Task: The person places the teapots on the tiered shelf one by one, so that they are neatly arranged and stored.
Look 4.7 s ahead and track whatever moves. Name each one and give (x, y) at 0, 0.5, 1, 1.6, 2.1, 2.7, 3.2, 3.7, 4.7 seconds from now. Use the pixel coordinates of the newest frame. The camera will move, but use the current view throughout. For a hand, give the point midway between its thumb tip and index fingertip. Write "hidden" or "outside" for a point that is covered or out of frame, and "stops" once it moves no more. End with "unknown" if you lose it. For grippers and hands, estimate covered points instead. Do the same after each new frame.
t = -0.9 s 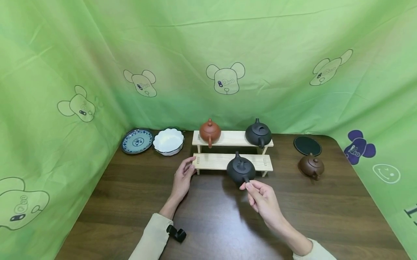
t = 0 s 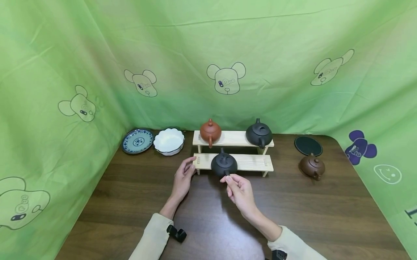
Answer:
small black teapot: (224, 165) (217, 165) (214, 163) (213, 160) stops
right hand: (226, 182) (217, 181) (212, 178) (209, 174) (211, 170) (211, 169) (217, 169) (224, 169) (252, 170)

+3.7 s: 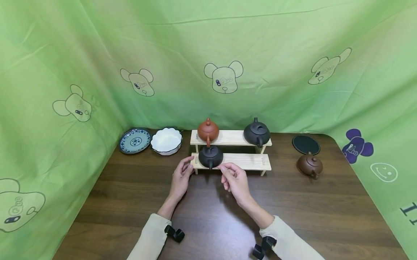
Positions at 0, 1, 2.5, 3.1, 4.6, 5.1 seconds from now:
right hand: (222, 169) (250, 169) (308, 164) (321, 170) (314, 176) (314, 173)

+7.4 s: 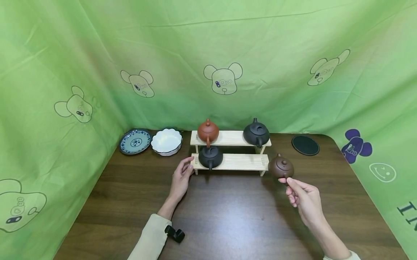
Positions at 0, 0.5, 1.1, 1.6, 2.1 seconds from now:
dark brown teapot: (281, 168) (269, 167) (260, 164) (257, 160) (256, 157)
right hand: (288, 181) (276, 181) (266, 177) (261, 171) (261, 169)

